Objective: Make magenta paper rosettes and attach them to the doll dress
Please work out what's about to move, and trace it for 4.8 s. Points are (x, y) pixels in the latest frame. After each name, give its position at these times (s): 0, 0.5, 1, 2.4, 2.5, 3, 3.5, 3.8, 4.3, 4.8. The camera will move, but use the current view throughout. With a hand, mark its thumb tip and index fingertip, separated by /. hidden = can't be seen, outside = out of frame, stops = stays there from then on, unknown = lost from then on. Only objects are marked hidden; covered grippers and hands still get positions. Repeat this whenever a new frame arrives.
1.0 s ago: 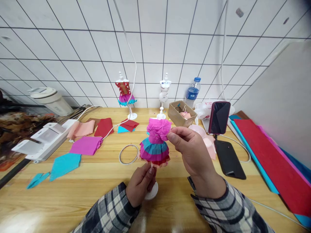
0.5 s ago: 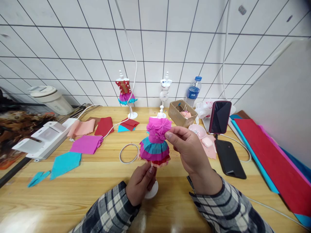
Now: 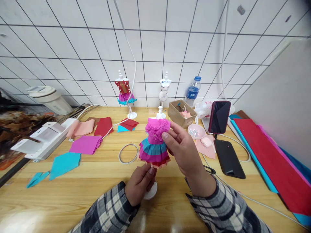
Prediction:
mini mannequin with magenta ruffled paper dress: (155, 145) (155, 145) (156, 141) (145, 138) (149, 137) (141, 136) (147, 138) (140, 137) (134, 134) (145, 139)
small magenta paper rosette: (162, 134) (163, 148) (164, 163) (167, 163) (166, 164) (157, 180) (158, 183) (160, 173) (158, 171) (167, 148)
left hand: (153, 169)/(153, 180) (156, 170)/(154, 182) (155, 167)/(154, 177) (149, 161)/(151, 164) (150, 163)/(154, 168) (158, 175)/(147, 172) (159, 178)/(150, 174) (158, 173)/(147, 170) (157, 169)/(145, 166) (148, 163)/(150, 173)
right hand: (162, 134)/(162, 122) (161, 133)/(166, 119) (170, 135)/(167, 130) (168, 162)/(169, 163) (170, 166)/(168, 167) (167, 181)/(159, 181) (163, 177)/(161, 179) (161, 173)/(163, 173) (158, 173)/(158, 169) (168, 149)/(168, 147)

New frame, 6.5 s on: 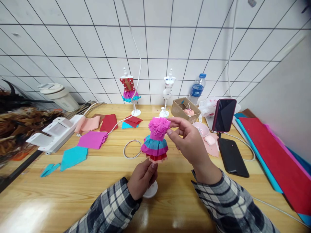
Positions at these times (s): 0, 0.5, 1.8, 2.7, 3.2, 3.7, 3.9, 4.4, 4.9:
mini mannequin with magenta ruffled paper dress: (156, 141) (157, 141) (157, 139) (151, 136) (154, 139) (161, 145) (160, 144) (159, 142) (157, 141)
small magenta paper rosette: (165, 129) (166, 129) (160, 134) (166, 131) (164, 134) (164, 139) (164, 136) (162, 135) (161, 133)
left hand: (156, 163)/(155, 176) (157, 163)/(155, 176) (155, 160)/(153, 171) (155, 159)/(153, 170) (157, 160)/(154, 171) (160, 165)/(158, 177) (160, 165)/(158, 175) (158, 163)/(156, 174) (156, 162)/(155, 173)
right hand: (168, 131)/(167, 120) (167, 131)/(165, 122) (162, 136)/(167, 141) (167, 133)/(174, 139) (167, 138)/(166, 137) (169, 148)/(164, 147) (170, 145)/(166, 146) (167, 143)/(164, 139) (165, 136)/(174, 116)

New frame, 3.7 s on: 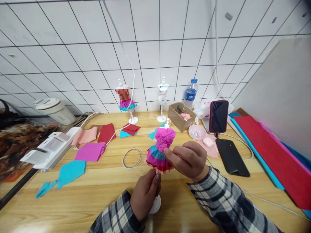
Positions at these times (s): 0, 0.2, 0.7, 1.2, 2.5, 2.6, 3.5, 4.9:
mini mannequin with magenta ruffled paper dress: (160, 151) (159, 150) (158, 149) (156, 149) (157, 146) (157, 146) (159, 148) (144, 140)
small magenta paper rosette: (162, 146) (162, 143) (160, 142) (159, 140) (160, 138) (160, 137) (166, 135) hidden
left hand: (161, 173)/(159, 185) (160, 173)/(159, 184) (159, 171)/(157, 183) (157, 171)/(156, 182) (159, 170)/(157, 182) (159, 170)/(157, 182) (158, 170)/(155, 182) (150, 152)/(152, 155)
right hand: (167, 155)/(163, 155) (168, 152)/(165, 153) (166, 149)/(162, 146) (162, 143)/(170, 123) (173, 141)/(162, 138) (173, 142)/(159, 141) (182, 146)/(168, 140) (184, 162)/(174, 156)

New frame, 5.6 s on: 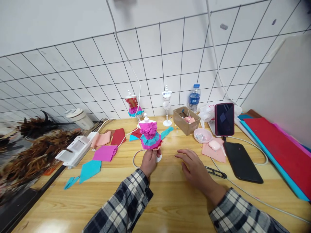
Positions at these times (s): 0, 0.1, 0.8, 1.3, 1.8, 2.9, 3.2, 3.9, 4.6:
mini mannequin with magenta ruffled paper dress: (150, 138) (148, 135) (144, 134) (157, 138) (155, 140) (157, 141) (160, 142) (162, 142) (163, 143)
left hand: (157, 148)/(160, 153) (156, 149)/(159, 151) (156, 151)/(158, 154) (160, 149)/(163, 156) (158, 151)/(158, 146) (159, 164)/(165, 169) (161, 165)/(166, 170) stops
right hand: (185, 164)/(175, 157) (185, 164)/(175, 157) (185, 165)/(175, 159) (184, 166)/(175, 159) (185, 164)/(176, 157) (208, 134)/(208, 134) (207, 137)/(206, 136) (205, 133)/(205, 133) (208, 136)/(206, 136)

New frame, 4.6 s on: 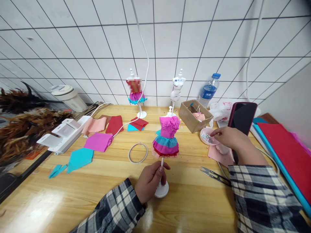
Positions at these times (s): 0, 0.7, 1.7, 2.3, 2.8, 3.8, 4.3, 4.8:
mini mannequin with magenta ruffled paper dress: (167, 139) (166, 139) (165, 138) (164, 139) (167, 142) (175, 150) (178, 150) (179, 151)
white pearl pin: hidden hidden hidden (226, 139) (214, 146) (191, 146) (189, 145) (190, 147)
left hand: (164, 167)/(169, 171) (164, 167)/(169, 171) (163, 166)/(169, 171) (163, 168)/(167, 172) (166, 176)/(170, 180) (167, 181)/(171, 183) stops
right hand: (216, 137)/(213, 137) (215, 134)/(214, 135) (210, 126)/(205, 124) (227, 139)/(217, 138) (215, 146)/(208, 140) (199, 149)/(195, 146) (197, 149)/(194, 149) (196, 150)/(196, 149)

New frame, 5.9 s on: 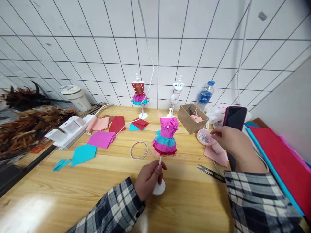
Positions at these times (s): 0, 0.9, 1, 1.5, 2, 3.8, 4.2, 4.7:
white pearl pin: hidden hidden hidden hidden hidden hidden (217, 130) (210, 140)
right hand: (215, 135)/(213, 134) (206, 138)/(206, 139) (207, 139)/(205, 139) (206, 139)/(207, 140) (206, 138)/(208, 138) (211, 137)/(210, 136) (219, 132)/(217, 128) (211, 141)/(207, 130)

